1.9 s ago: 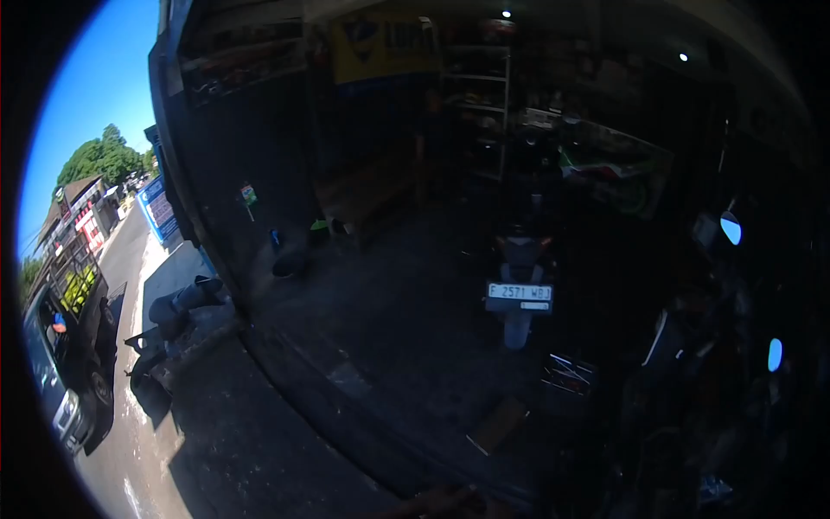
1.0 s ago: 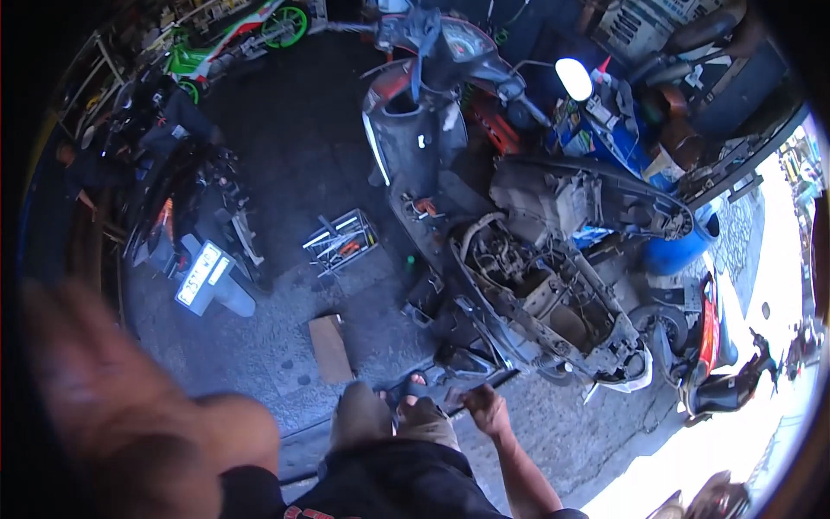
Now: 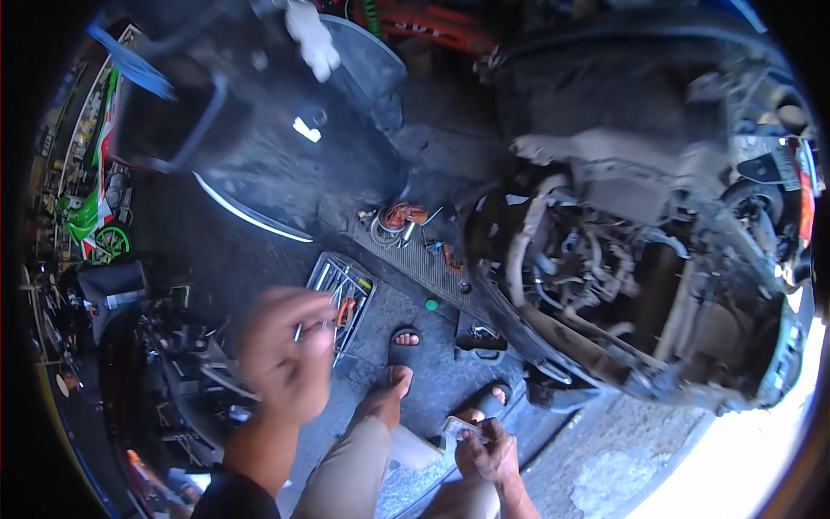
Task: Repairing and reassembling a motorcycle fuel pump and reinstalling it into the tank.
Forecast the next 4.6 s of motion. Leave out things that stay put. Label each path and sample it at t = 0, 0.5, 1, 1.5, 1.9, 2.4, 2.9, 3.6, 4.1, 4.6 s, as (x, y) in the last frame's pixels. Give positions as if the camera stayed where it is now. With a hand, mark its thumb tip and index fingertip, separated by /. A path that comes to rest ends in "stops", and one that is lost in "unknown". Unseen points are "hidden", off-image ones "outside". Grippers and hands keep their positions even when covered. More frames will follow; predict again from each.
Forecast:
fuel strainer pad with orange connector: (459, 429) (443, 380) (436, 380) (413, 411) hidden hidden hidden hidden hidden hidden
left hand: (306, 334)/(307, 316) (377, 372)/(368, 364) (354, 341)/(348, 331) (353, 356)/(358, 336) (426, 443)/(449, 409) (441, 433)/(463, 410) (440, 425)/(455, 401) (446, 423)/(465, 401) (447, 415)/(466, 396) (450, 416)/(467, 395)
right hand: (466, 434)/(475, 431) (453, 380)/(450, 370) (445, 385)/(450, 374) (416, 418)/(421, 407) (435, 446)/(446, 436) (452, 434)/(463, 418) (447, 420)/(459, 404) (452, 425)/(465, 414) (456, 419)/(467, 409) (461, 422)/(470, 410)

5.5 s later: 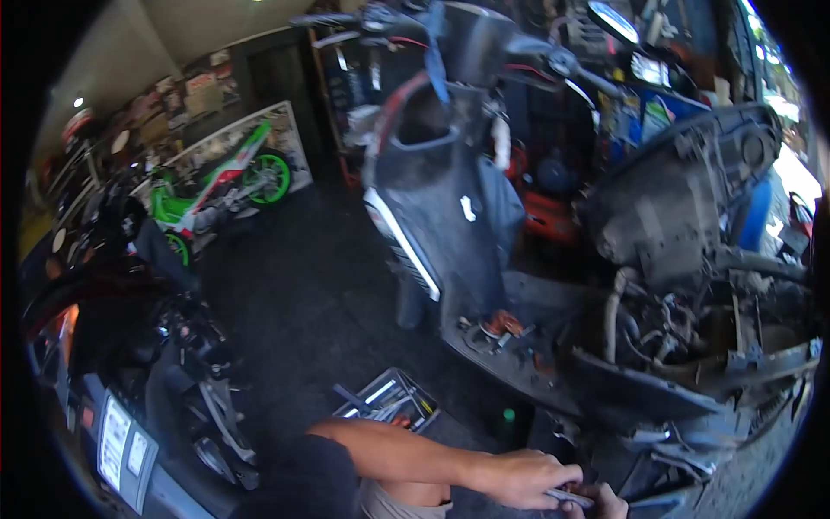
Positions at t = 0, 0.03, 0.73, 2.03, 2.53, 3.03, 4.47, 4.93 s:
fuel strainer pad with orange connector: (567, 496) (565, 496) (533, 488) (520, 471) (519, 469) (522, 470) hidden hidden
left hand: (557, 503)/(569, 482) (551, 503)/(568, 481) (510, 489)/(511, 477) (514, 479)/(535, 457) (517, 482)/(535, 459) (518, 481)/(537, 456) outside outside
right hand: (567, 509)/(570, 499) (565, 506)/(569, 496) (536, 500)/(543, 492) (506, 495)/(529, 465) (505, 497)/(531, 470) (507, 497)/(535, 473) outside outside

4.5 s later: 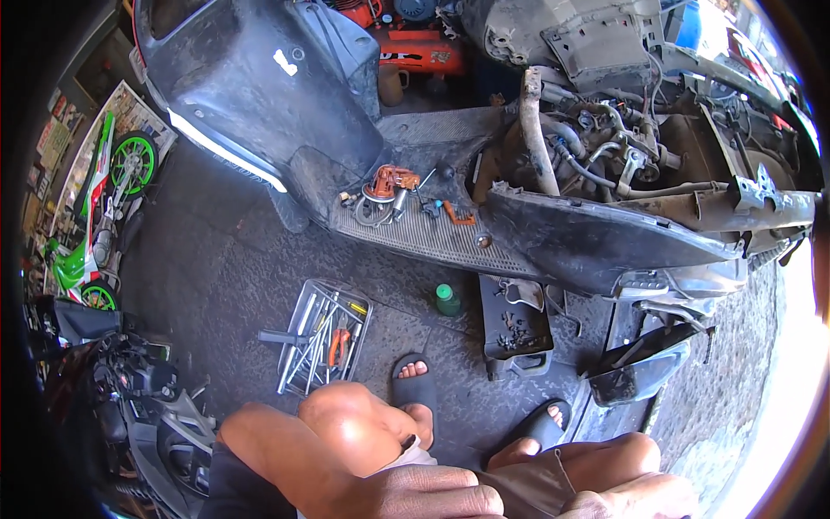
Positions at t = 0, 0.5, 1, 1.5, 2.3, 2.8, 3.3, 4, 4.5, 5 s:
left hand: outside outside outside outside outside outside outside outside outside outside/(531, 517)

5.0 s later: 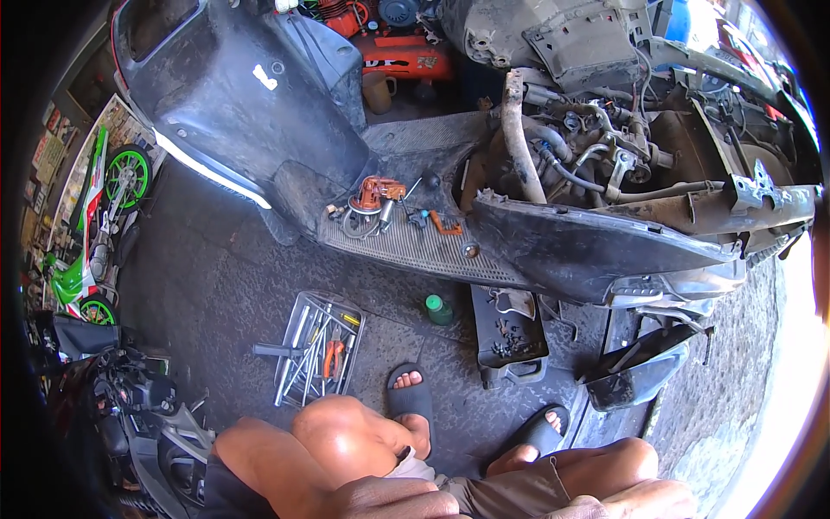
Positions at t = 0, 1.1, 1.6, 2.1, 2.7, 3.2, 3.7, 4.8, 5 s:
left hand: outside outside/(516, 504) outside outside outside outside outside outside/(528, 495) (495, 479)/(520, 449)
right hand: outside outside outside outside outside outside outside outside (518, 510)/(553, 461)

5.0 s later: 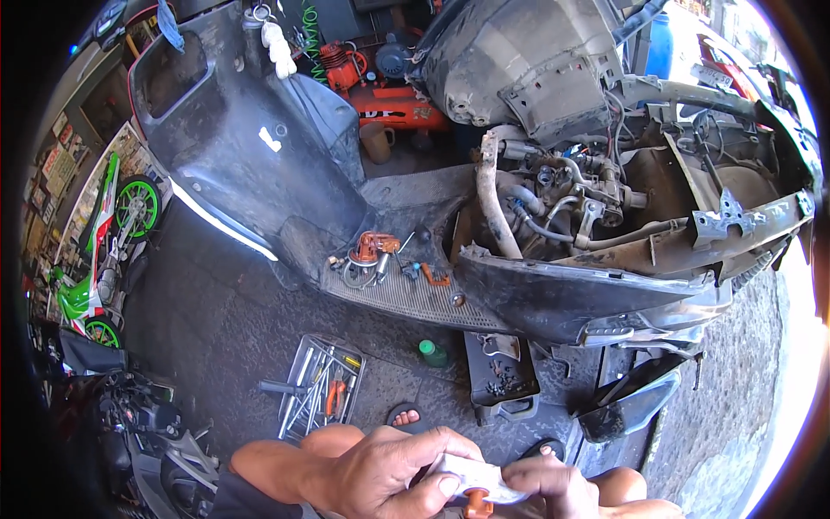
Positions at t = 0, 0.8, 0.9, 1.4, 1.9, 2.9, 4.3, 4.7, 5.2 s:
fuel strainer pad with orange connector: (476, 483) (481, 482) (476, 488) (479, 489) (480, 489) (492, 449) hidden hidden hidden
orange fuel pump assembly with float arm: (376, 245) (376, 245) (376, 245) (376, 245) (376, 245) (360, 227) hidden hidden hidden
left hand: (454, 492)/(480, 470) (449, 445)/(453, 417) (427, 407)/(431, 401) outside (465, 359)/(467, 341) (355, 239)/(348, 219) (521, 355)/(550, 372) (515, 353)/(540, 361) (527, 376)/(548, 365)
right hand: outside/(511, 482) (493, 503)/(477, 457) (494, 506)/(479, 461) outside/(483, 490) (497, 505)/(489, 475) (501, 470)/(498, 426) (614, 385)/(625, 338) (580, 397)/(591, 350) (587, 403)/(593, 359)

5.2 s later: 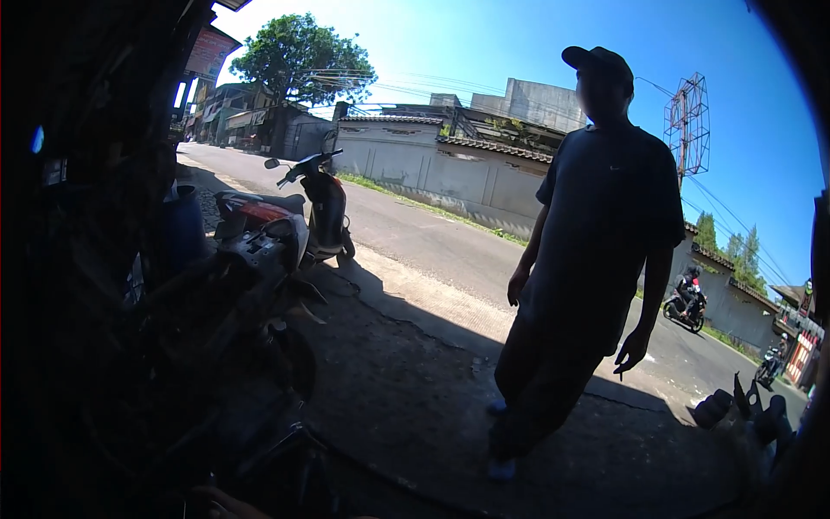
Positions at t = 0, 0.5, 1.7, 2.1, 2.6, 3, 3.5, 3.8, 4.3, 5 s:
fuel strainer pad with orange connector: hidden hidden (233, 514) (235, 512) (238, 513) outside outside hidden hidden hidden
right hand: (212, 517)/(197, 497) (223, 503)/(203, 480) (244, 518)/(232, 496) (243, 516)/(234, 495) (241, 516)/(222, 493) outside outside outside outside outside

